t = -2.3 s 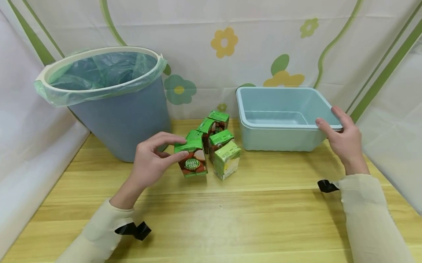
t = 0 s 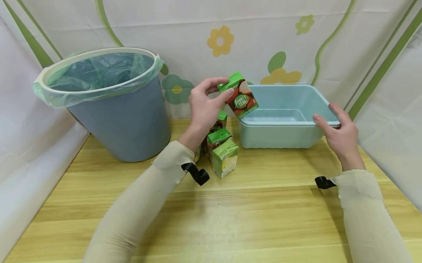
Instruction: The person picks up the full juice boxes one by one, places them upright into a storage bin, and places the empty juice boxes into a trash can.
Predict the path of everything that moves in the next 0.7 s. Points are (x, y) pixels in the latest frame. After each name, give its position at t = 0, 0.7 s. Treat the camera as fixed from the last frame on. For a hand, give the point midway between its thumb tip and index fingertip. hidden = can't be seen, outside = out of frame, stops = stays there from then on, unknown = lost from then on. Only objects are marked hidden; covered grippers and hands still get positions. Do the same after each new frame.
green and red juice box: (239, 96) (257, 91)
left hand: (231, 83) (250, 78)

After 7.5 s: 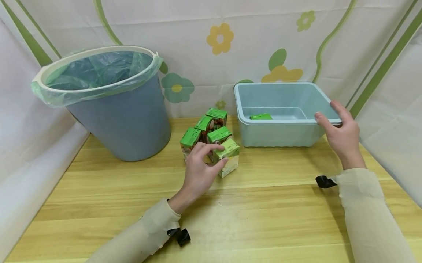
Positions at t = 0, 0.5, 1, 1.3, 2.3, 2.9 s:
pale green and yellow juice box: (228, 157) (235, 152) (239, 140) (241, 130) (247, 96) hidden
left hand: (226, 154) (232, 148) (236, 135) (237, 125) (242, 89) unknown

